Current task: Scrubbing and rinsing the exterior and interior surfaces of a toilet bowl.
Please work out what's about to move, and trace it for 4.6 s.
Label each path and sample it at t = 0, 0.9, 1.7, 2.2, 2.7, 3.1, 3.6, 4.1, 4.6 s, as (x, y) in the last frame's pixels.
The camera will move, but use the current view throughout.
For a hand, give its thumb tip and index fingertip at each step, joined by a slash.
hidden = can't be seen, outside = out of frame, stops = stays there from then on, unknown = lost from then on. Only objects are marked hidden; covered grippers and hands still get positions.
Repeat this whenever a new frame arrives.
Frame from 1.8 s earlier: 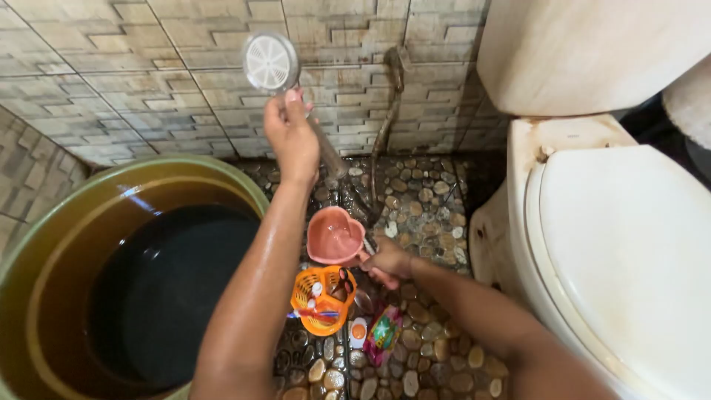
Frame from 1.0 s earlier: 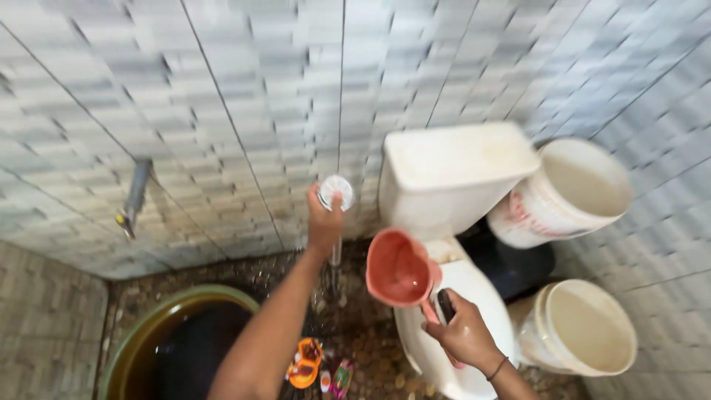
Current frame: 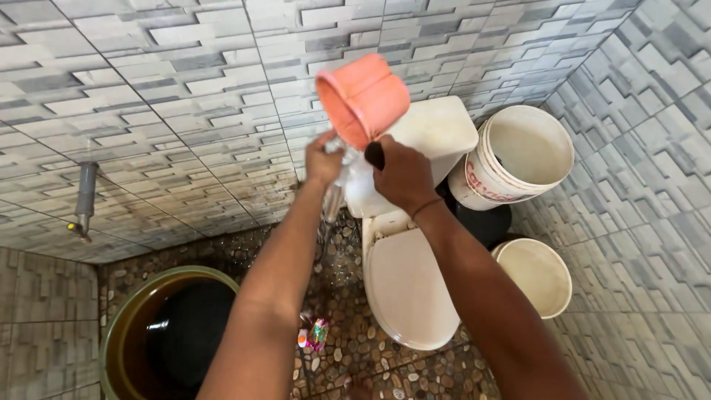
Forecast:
chrome handheld shower head: (336, 183) hidden (282, 341) (279, 327) (283, 258) (282, 227) (255, 198) (271, 222) (261, 232)
pink plastic water dipper: (362, 102) (301, 196) (221, 327) (156, 297) (212, 159) (262, 144) (266, 137) (264, 156) (380, 111)
black scrub brush: (374, 154) (314, 254) (235, 300) (195, 323) (252, 204) (300, 195) (291, 182) (287, 208) (378, 152)
left hand: (335, 152)/(333, 130) (294, 199)/(281, 186) (278, 357)/(276, 350) (269, 349)/(268, 334) (288, 223)/(281, 207) (276, 189)/(274, 175) (253, 190)/(254, 187) (257, 191)/(258, 183) (256, 222)/(256, 212)
right hand: (378, 164)/(381, 149) (297, 251)/(308, 245) (221, 352)/(229, 342) (186, 336)/(181, 321) (225, 214)/(227, 192) (276, 203)/(278, 187) (266, 191)/(264, 173) (266, 212)/(271, 194) (368, 148)/(368, 153)

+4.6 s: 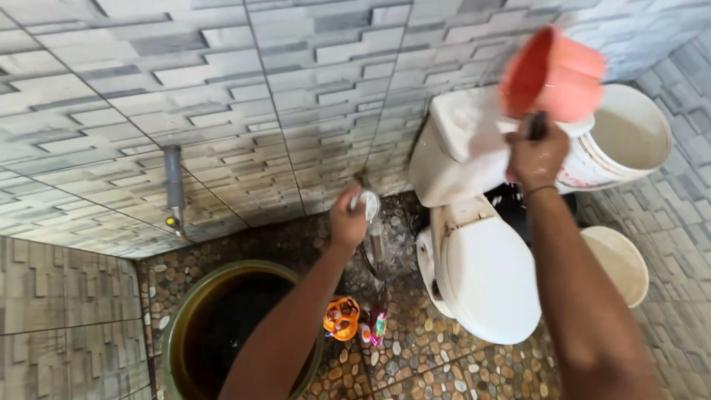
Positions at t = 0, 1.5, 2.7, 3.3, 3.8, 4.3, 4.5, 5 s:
chrome handheld shower head: (368, 211) (420, 239) (464, 303) (382, 198) (394, 162) (391, 130) (387, 132) (389, 139)
pink plastic water dipper: (552, 78) (501, 101) hidden hidden hidden hidden hidden hidden
black scrub brush: (537, 127) (442, 236) hidden (445, 256) stops
left hand: (364, 200)/(359, 189) (407, 252)/(405, 241) (406, 289)/(400, 277) (379, 231)/(368, 221) (391, 179)/(388, 174) (393, 147)/(385, 142) (387, 147)/(388, 141) (393, 150)/(387, 139)
right hand: (523, 122)/(521, 127) (431, 229)/(423, 226) (501, 304)/(477, 286) (433, 257)/(443, 248) (432, 257)/(444, 246) (432, 253)/(441, 247) stops

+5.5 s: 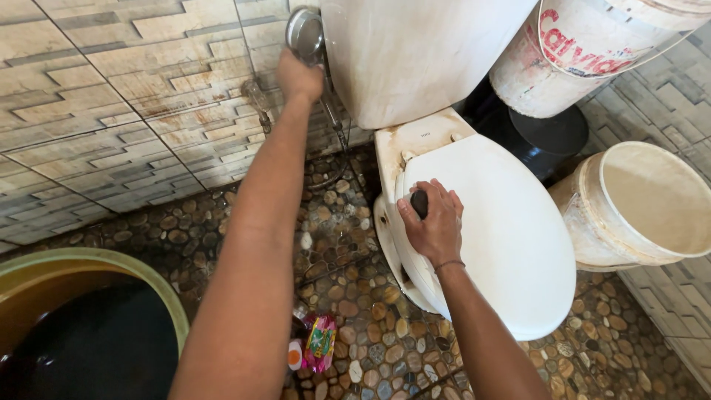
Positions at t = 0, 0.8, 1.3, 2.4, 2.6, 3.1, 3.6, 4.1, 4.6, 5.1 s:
chrome handheld shower head: (308, 44) (328, 89) stops
black scrub brush: (419, 203) (431, 217) hidden (546, 183) (459, 180) (404, 189) (403, 179) (441, 253) (460, 143) (422, 145)
dark brown scouring pad: (293, 239) (293, 239) (293, 239) (293, 239) (293, 239) (303, 241) (310, 243) (381, 240) (491, 229) (477, 218)
left hand: (320, 66)/(303, 52) (421, 224)/(399, 204) (414, 225)/(389, 214) (416, 229)/(392, 211) (419, 239)/(389, 216) (291, 233)/(283, 208) (303, 245)/(300, 240) (386, 242)/(378, 213) (479, 235)/(475, 224) (465, 223)/(458, 209)
right hand: (399, 203)/(415, 191) (427, 226)/(428, 210) (467, 134)/(460, 118) (543, 189)/(545, 179) (456, 192)/(452, 185) (399, 194)/(396, 176) (402, 184)/(398, 166) (439, 264)/(435, 246) (464, 150)/(457, 138) (433, 136)/(426, 130)

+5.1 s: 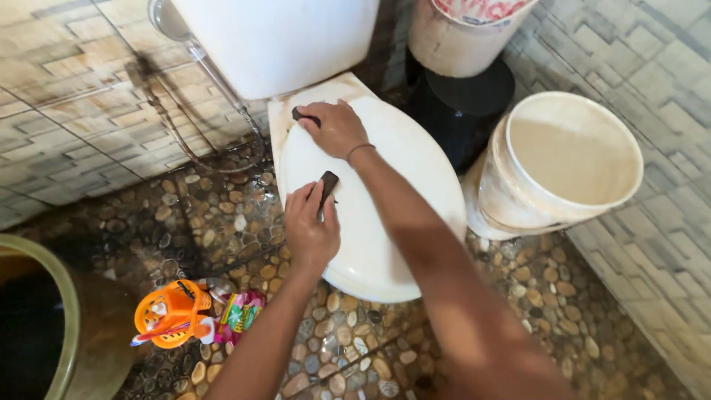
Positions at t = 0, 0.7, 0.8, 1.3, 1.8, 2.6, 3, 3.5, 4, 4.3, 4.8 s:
black scrub brush: (306, 117) (360, 246) (396, 191) (317, 149) (308, 153) (300, 184) (319, 182) (349, 289) (473, 257) (475, 242) (478, 223)
dark brown scouring pad: (325, 187) (281, 199) (272, 204) (255, 207) hidden hidden (255, 227) (282, 258) (379, 238) (388, 246) (392, 250)
left hand: (328, 194)/(319, 179) (296, 203)/(278, 187) (278, 212)/(258, 198) (262, 208)/(252, 191) (259, 294)/(255, 282) (248, 265)/(246, 258) (264, 227)/(253, 216) (300, 254)/(289, 225) (372, 246)/(369, 220) (382, 256)/(380, 229) (377, 263)/(381, 236)
right hand: (314, 106)/(308, 101) (361, 249)/(359, 237) (396, 196)/(395, 189) (310, 151)/(311, 140) (304, 160)/(308, 154) (293, 189)/(296, 187) (305, 178)/(312, 177) (346, 286)/(345, 280) (446, 276)/(459, 269) (461, 268)/(466, 258) (477, 236)/(475, 219)

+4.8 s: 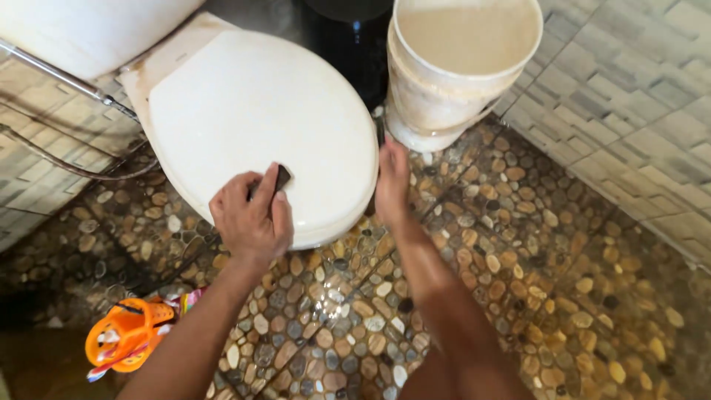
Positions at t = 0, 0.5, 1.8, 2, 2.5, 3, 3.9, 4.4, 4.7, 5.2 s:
black scrub brush: (381, 133) (375, 203) (222, 217) (173, 172) (201, 173) (204, 179) (196, 165) (198, 164) (202, 172) (210, 172)
dark brown scouring pad: (279, 178) (275, 178) (214, 186) (218, 180) (202, 157) (222, 183) hidden hidden (269, 166) hidden
left hand: (274, 197)/(269, 169) (270, 191)/(263, 164) (217, 185)/(210, 173) (225, 189)/(216, 174) (203, 163)/(197, 154) (215, 175)/(192, 163) (251, 157)/(256, 142) (235, 134)/(243, 120) (261, 165)/(269, 157) (280, 177)/(278, 176)
right hand: (381, 146)/(381, 132) (363, 215)/(373, 195) (229, 220)/(218, 213) (188, 191)/(177, 174) (207, 189)/(203, 177) (205, 180)/(204, 174) (203, 174)/(207, 166) (205, 176)/(208, 170) (206, 177)/(208, 172) (214, 177)/(216, 172)

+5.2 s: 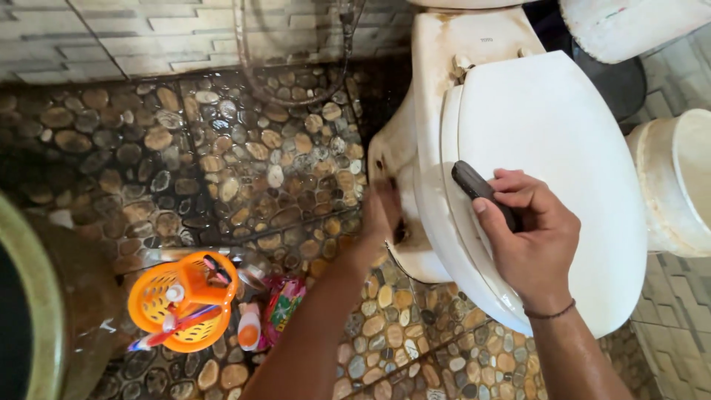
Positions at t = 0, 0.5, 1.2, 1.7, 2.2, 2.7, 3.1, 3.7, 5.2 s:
black scrub brush: (481, 192) (481, 191) (484, 191) (483, 180) (492, 178) (494, 175) (504, 177) (492, 180) (517, 182)
dark brown scouring pad: hidden hidden hidden (416, 190) (431, 246) (394, 235) (396, 223) hidden hidden
left hand: (398, 191)/(388, 186) (375, 168)/(375, 153) (402, 107)/(418, 95) (410, 197)/(419, 190) (435, 241)/(442, 223) (394, 246)/(394, 233) (382, 241)/(398, 221) (392, 224)/(392, 217) unknown
right hand: (480, 201)/(497, 200) (477, 202)/(495, 202) (481, 199)/(495, 201) (486, 186)/(503, 189) (492, 180)/(510, 192) (497, 184)/(516, 194) (498, 185)/(517, 193) (487, 186)/(507, 196) (514, 190)/(531, 183)

